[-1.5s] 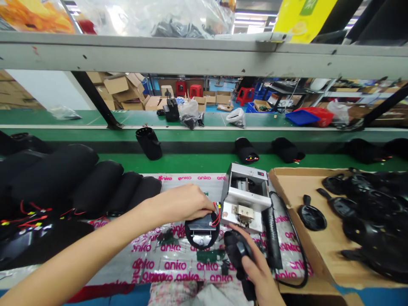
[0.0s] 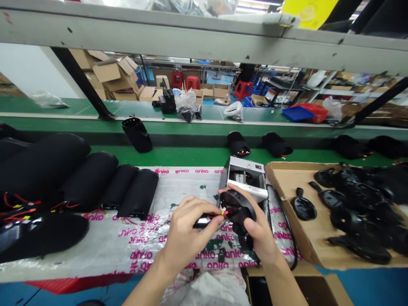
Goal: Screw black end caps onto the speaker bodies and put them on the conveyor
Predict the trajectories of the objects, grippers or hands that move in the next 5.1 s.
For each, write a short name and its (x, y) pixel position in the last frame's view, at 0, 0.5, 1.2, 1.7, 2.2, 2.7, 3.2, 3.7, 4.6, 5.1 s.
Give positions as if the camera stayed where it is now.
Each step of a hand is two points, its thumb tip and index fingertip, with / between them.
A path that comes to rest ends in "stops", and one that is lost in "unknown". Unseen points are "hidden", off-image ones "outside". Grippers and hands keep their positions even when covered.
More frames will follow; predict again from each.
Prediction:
black end cap with strap: (237, 210) (242, 217) (242, 216) (242, 216) (239, 214) (230, 219) (209, 220) (200, 221) (201, 225) (202, 225)
left hand: (220, 215)/(221, 217) (221, 214)/(222, 217) (223, 218)/(225, 214) (223, 216)/(227, 219) (220, 214)/(225, 216) (207, 217)/(212, 218) (204, 221)/(207, 208) (184, 213)/(196, 197) (183, 221)/(189, 205) (185, 226)/(189, 215)
right hand: (244, 218)/(229, 188) (241, 226)/(235, 190) (248, 229)/(236, 192) (243, 223)/(235, 189) (246, 222)/(235, 190) (227, 243)/(222, 193) (191, 255)/(210, 194) (188, 240)/(213, 197) (217, 228)/(215, 216) (219, 226)/(215, 215)

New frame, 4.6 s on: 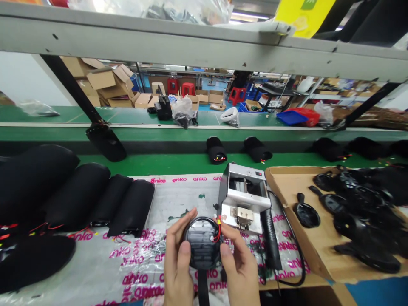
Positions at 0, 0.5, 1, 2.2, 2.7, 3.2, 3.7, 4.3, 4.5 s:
black electric screwdriver: (270, 238) (270, 238) (270, 238) (270, 238) (270, 238) (270, 238) (269, 232) (363, 271) (270, 265)
left hand: (182, 239)/(188, 219) (184, 245)/(188, 231) (185, 248)/(189, 227) (188, 221)/(201, 220) (188, 222)/(206, 219) (191, 224)/(207, 221) (190, 224)/(186, 233) (194, 230)/(185, 239) (194, 229)/(186, 241)
right hand: (220, 244)/(216, 230) (222, 242)/(217, 230) (219, 239)/(217, 227) (218, 249)/(217, 227) (210, 266)/(215, 226) (233, 239)/(226, 232) (262, 222)/(269, 212) (393, 294)/(361, 264) (268, 260)/(247, 236)

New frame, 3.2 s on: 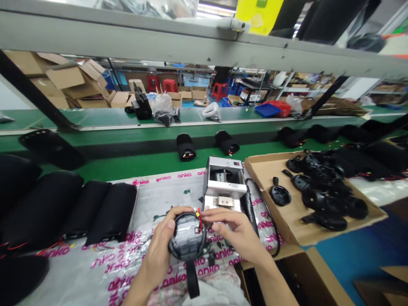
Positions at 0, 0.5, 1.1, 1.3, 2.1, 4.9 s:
black electric screwdriver: (249, 212) (249, 215) (311, 231) (244, 242) (220, 245) hidden
left hand: (173, 218)/(189, 213) (172, 218)/(170, 228) (176, 223)/(169, 233) (176, 222)/(170, 235) (175, 219)/(186, 209) (184, 213)/(200, 215)
right hand: (212, 225)/(207, 220) (242, 207)/(248, 197) (325, 242)/(309, 226) (239, 237)/(225, 220) (203, 235)/(205, 220) unknown

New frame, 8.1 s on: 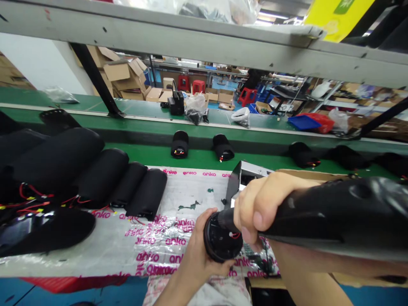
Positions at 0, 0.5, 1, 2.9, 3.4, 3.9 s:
black electric screwdriver: (316, 214) (276, 192) (400, 231) (347, 266) (356, 233) (362, 215)

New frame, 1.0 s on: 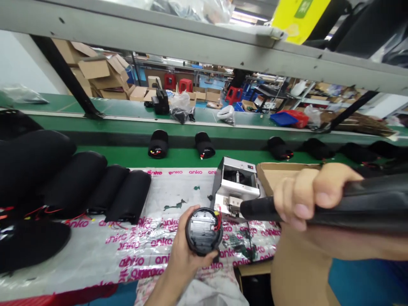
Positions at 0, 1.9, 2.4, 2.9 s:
black electric screwdriver: (331, 207) (285, 241) (304, 213) (315, 197)

